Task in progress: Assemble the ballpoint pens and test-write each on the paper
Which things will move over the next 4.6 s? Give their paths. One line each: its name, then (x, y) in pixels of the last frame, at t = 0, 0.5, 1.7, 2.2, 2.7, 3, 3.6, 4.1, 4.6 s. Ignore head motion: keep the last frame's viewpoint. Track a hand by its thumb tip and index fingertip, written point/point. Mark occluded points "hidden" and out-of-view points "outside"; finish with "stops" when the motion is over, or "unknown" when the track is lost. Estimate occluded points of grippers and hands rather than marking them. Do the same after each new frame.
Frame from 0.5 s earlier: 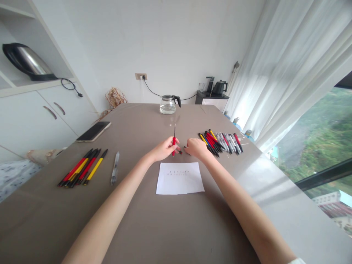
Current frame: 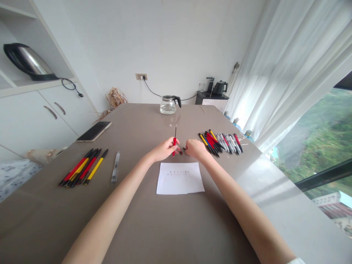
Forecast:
right hand: (189, 150)/(187, 149) (190, 149)/(189, 148) (192, 150)/(189, 148) (191, 152)/(189, 150) (187, 128)/(186, 126) stops

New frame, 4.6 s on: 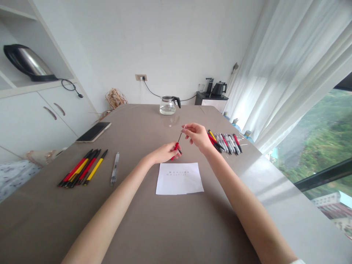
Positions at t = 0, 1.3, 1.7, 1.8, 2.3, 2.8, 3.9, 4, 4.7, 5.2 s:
red pen barrel: (175, 150) (175, 149) (174, 148) (175, 147) (173, 146) (173, 145) (172, 143) (172, 142) hidden hidden
black pen grip and tip: hidden hidden hidden hidden (194, 143) (190, 122) (179, 136) stops
left hand: (179, 151)/(180, 151) (179, 151)/(180, 151) (178, 149)/(179, 148) (178, 148)/(179, 148) (176, 141)/(176, 149) (175, 142)/(176, 150) (177, 143)/(174, 147) (178, 144)/(174, 147) (174, 139)/(174, 143) (175, 141)/(175, 142)
right hand: (185, 130)/(184, 128) (183, 133)/(182, 132) (186, 135)/(184, 135) (193, 135)/(192, 135) (200, 145)/(198, 144) (192, 123)/(191, 122) (180, 136)/(179, 135) (180, 137)/(180, 137) (182, 139)/(181, 135) (181, 140)/(181, 138)

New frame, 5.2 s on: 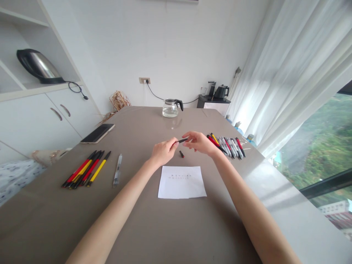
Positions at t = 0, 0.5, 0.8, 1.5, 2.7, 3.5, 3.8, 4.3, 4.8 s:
red pen barrel: hidden hidden hidden hidden (171, 141) (172, 140) (172, 141) (173, 138) (181, 136)
black pen grip and tip: (184, 140) (181, 143) (183, 140) (181, 145) (157, 129) (157, 131) (158, 131) (155, 130) (163, 133)
small black pen clicker cap: (181, 154) (181, 154) (181, 154) (181, 154) hidden (180, 146) (180, 146) (181, 143) (194, 139)
left hand: (178, 144)/(178, 145) (180, 147)/(178, 144) (177, 144)/(177, 146) (179, 149)/(176, 146) (164, 131)/(164, 132) (167, 133)/(165, 134) (168, 134)/(167, 134) (167, 132)/(165, 133) (174, 133)/(175, 133)
right hand: (184, 143)/(184, 141) (185, 139)/(188, 149) (184, 144)/(182, 142) (185, 140)/(186, 151) (178, 148)/(175, 146) (183, 146)/(180, 142) (182, 147)/(179, 143) (184, 144)/(180, 139) (184, 133)/(183, 130)

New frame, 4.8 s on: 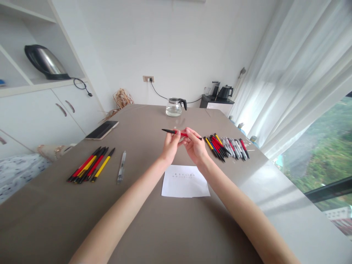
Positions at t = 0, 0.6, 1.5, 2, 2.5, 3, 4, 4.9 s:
red pen barrel: (186, 135) (211, 130) (216, 163) (211, 160) stops
black pen grip and tip: (169, 131) (195, 125) (200, 167) stops
small black pen clicker cap: (200, 139) (226, 134) (230, 160) (222, 153) stops
left hand: (179, 132)/(181, 132) (191, 175)/(189, 173) (192, 171)/(188, 169) stops
right hand: (190, 132)/(189, 129) (214, 124)/(218, 128) (194, 168)/(198, 168) (196, 168)/(199, 172) stops

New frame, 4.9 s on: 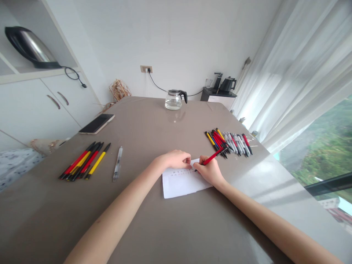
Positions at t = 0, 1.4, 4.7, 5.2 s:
red pen barrel: (213, 156) hidden (208, 142) (208, 142)
yellow pen with black grip: (99, 160) (99, 160) hidden (168, 133)
left hand: (192, 168)/(188, 167) (203, 160)/(201, 157) unknown

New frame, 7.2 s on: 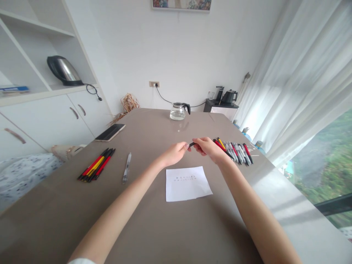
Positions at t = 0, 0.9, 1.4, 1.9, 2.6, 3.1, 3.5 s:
left hand: (188, 144)/(189, 152) (187, 145)/(183, 153) (186, 144)/(183, 156) stops
right hand: (193, 139)/(199, 149) (192, 138)/(198, 148) (191, 143)/(191, 151) (191, 144)/(193, 153) (191, 145)/(190, 152) (191, 143)/(193, 152) (192, 147)/(191, 145)

